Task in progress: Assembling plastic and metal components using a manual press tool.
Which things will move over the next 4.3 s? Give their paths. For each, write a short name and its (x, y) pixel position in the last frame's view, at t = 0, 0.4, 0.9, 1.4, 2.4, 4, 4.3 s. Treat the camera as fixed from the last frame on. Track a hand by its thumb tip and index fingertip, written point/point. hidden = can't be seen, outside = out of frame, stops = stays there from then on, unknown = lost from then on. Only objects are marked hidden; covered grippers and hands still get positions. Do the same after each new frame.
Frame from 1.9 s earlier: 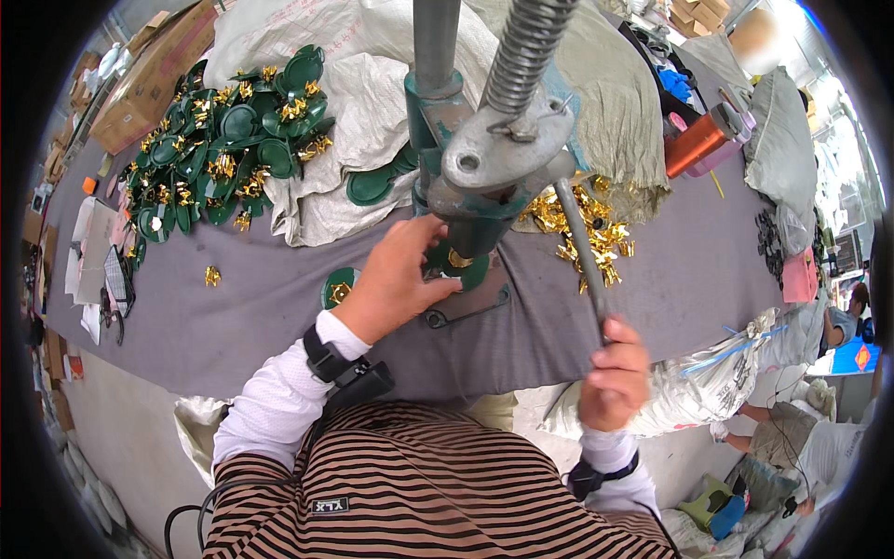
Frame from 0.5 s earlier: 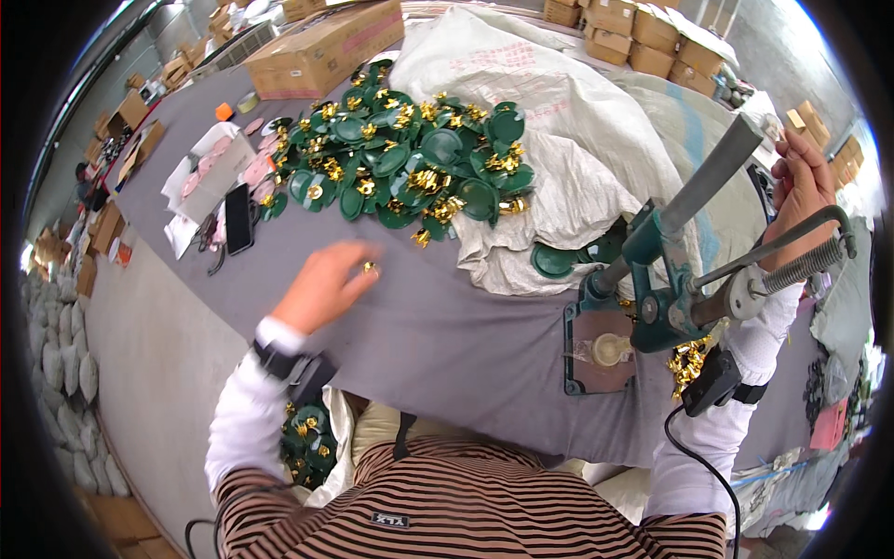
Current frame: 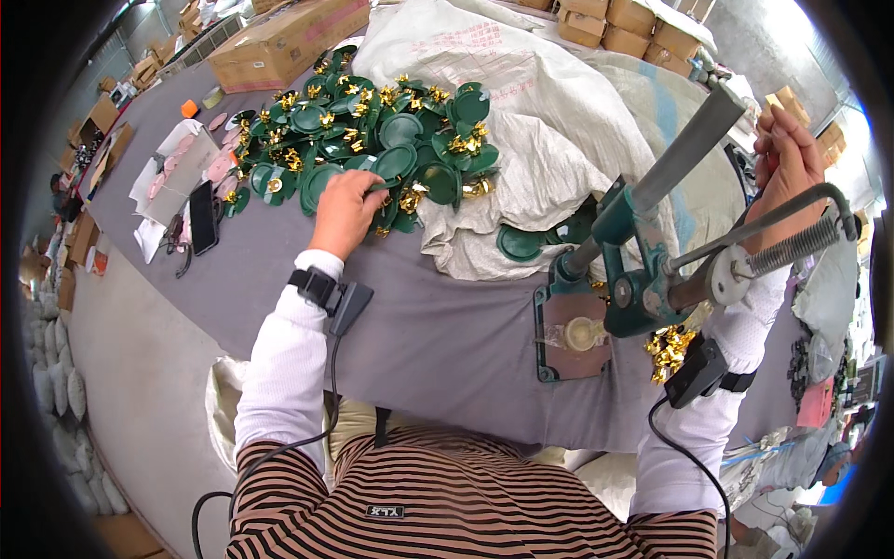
metal press lever with red grip: (733, 235) (709, 215) (716, 258) (745, 316) (741, 234) (697, 232) hidden
green disc with gold fitting: (377, 196) (443, 272) (534, 341) (588, 336) (488, 349) stops
green disc with gold fitting: hidden hidden hidden hidden (426, 233) (573, 336) (575, 327)
left hand: (383, 193)/(378, 183) (430, 254)/(430, 238) (513, 343)/(512, 319) (578, 348)/(578, 310) (421, 257)/(435, 229) (565, 340)/(572, 281) (575, 338)/(575, 276)
right hand: (779, 125)/(772, 105) (775, 117)/(766, 98) (768, 110)/(758, 93) (830, 340)/(820, 317) (790, 126)/(778, 101) (763, 88)/(739, 74) unknown

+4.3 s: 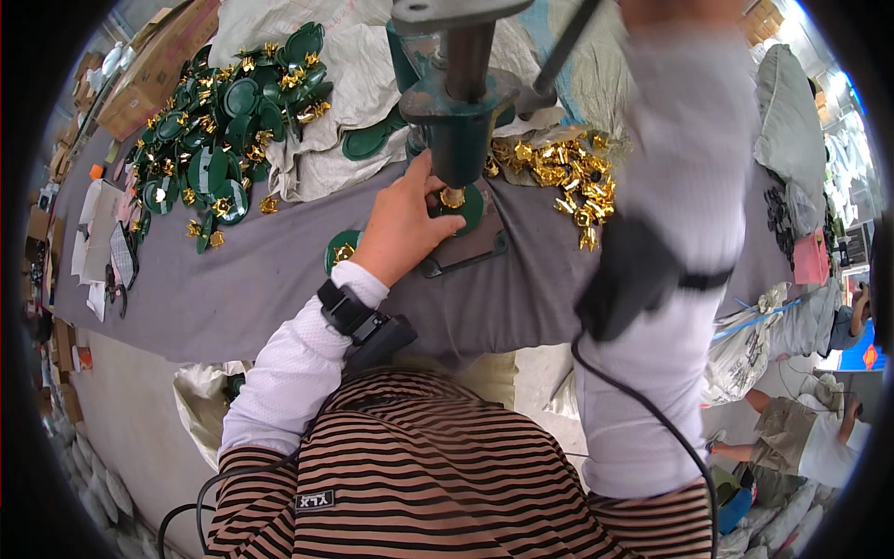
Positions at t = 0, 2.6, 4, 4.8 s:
metal press lever with red grip: hidden (662, 200) (588, 10) outside
green disc with gold fitting: hidden (462, 207) (320, 266) (320, 266)
green plastic disc: hidden hidden (331, 193) (292, 244)
left hand: (459, 220)/(439, 150) (468, 227)/(450, 166) (303, 194)/(306, 174) (277, 239)/(278, 226)

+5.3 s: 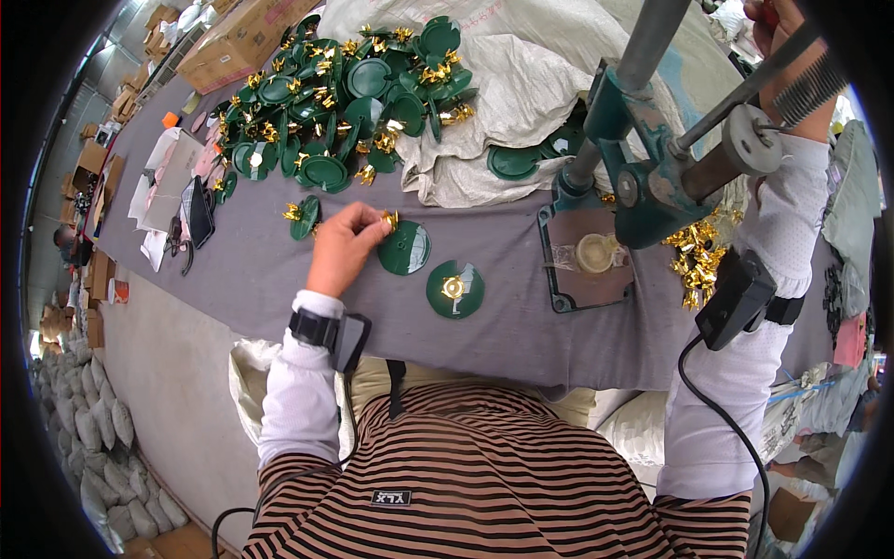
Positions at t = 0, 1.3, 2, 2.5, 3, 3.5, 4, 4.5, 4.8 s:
metal press lever with red grip: (740, 92) hidden (715, 147) (739, 285) (756, 120) (749, 93) (754, 106) (721, 82) (736, 144)
green disc with gold fitting: (455, 289) (455, 289) (455, 289) (455, 289) (455, 289) (413, 328) hidden hidden hidden
green plastic disc: (402, 247) (409, 245) (599, 265) (597, 262) (594, 255) (434, 297) hidden hidden hidden
gold metal fitting: (390, 219) (398, 241) (595, 249) (600, 249) (581, 236) (422, 295) hidden hidden hidden
green disc with gold fitting: (302, 217) (302, 217) (302, 217) (302, 217) (302, 217) (302, 217) (302, 217) (563, 263) (604, 257)
left hand: (387, 225)/(379, 220) (405, 255)/(390, 244) (585, 257)/(584, 211) (576, 269)/(570, 192) (580, 250)/(572, 200) (418, 314)/(405, 294) (292, 245)/(277, 233) (545, 269)/(545, 240) (597, 258)/(591, 237)

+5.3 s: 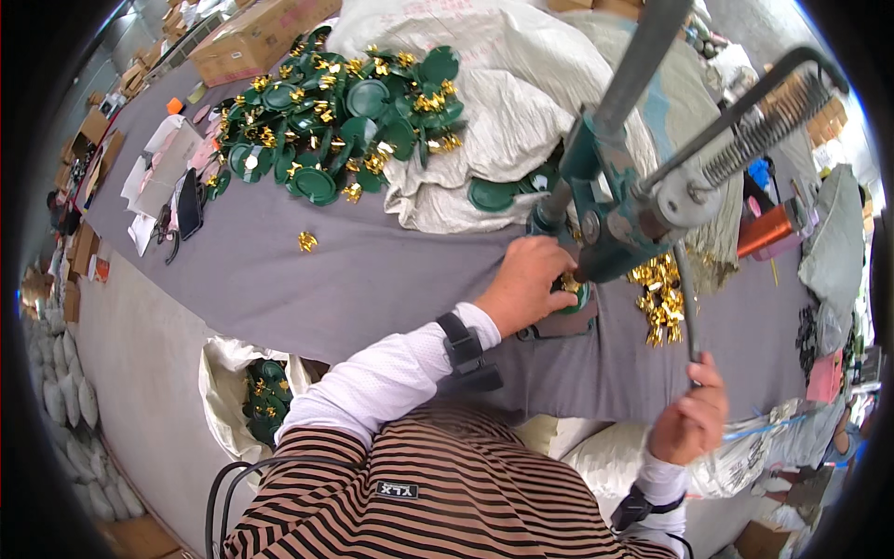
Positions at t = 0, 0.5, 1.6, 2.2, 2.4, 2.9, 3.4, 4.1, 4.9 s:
metal press lever with red grip: (689, 307) (729, 151) (698, 122) (751, 300) (688, 311) (711, 128) (725, 141) (720, 161) (731, 232)
green disc with gold fitting: (570, 291) (465, 294) (441, 296) (441, 296) (441, 296) (441, 296) (414, 329) hidden hidden
green disc with gold fitting: hidden hidden (456, 262) (567, 295) (564, 289) (566, 288) (428, 304) hidden hidden
green disc with gold fitting: hidden hidden hidden hidden hidden hidden hidden (300, 174) (575, 290)
left hand: (570, 303)/(568, 267) (473, 304)/(472, 272) (458, 268)/(454, 221) (556, 305)/(550, 234) (563, 310)/(558, 246) (569, 292)/(567, 244) (428, 307)/(416, 294) (313, 165)/(305, 163) (564, 301)/(561, 243)
right hand: (701, 415)/(691, 401) (751, 39)/(737, 20) (737, 23)/(727, 11) (837, 370)/(836, 350) (705, 429)/(693, 417) (787, 48)/(767, 21) (755, 26)/(741, 4) (765, 39)/(750, 14) unknown

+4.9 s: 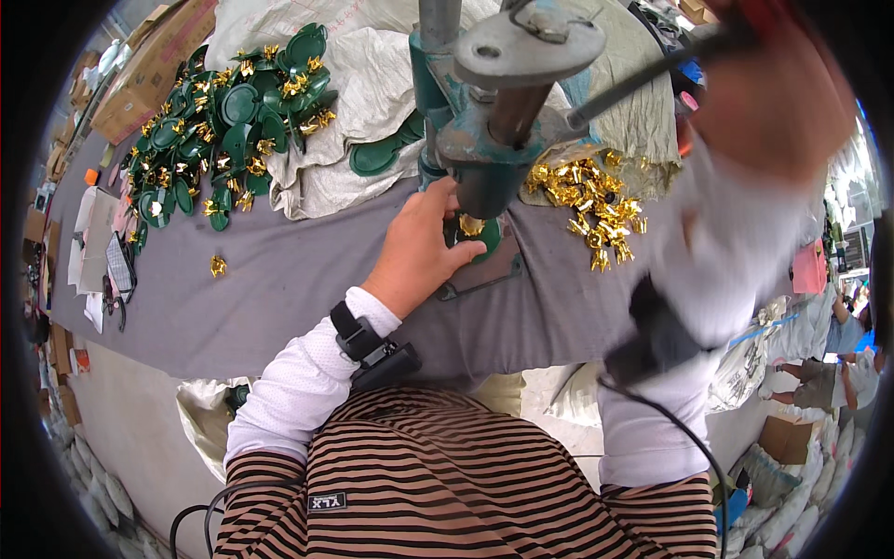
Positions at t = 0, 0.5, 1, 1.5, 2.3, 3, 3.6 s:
metal press lever with red grip: (644, 118) (663, 193) (627, 41) (586, 30) (649, 225) (591, 11) (619, 18)
green disc with gold fitting: (475, 235) (480, 236) (342, 266) (342, 266) (342, 266) (342, 266) (229, 385)
green disc with gold fitting: (218, 210) (218, 210) (218, 210) (304, 225) (465, 233) (454, 242) (238, 358)
left hand: (475, 249)/(454, 187) (487, 240)/(467, 187) (331, 275)/(316, 237) (302, 234)/(283, 198) (439, 271)/(424, 202) (468, 242)/(442, 192) (238, 360)/(229, 359)

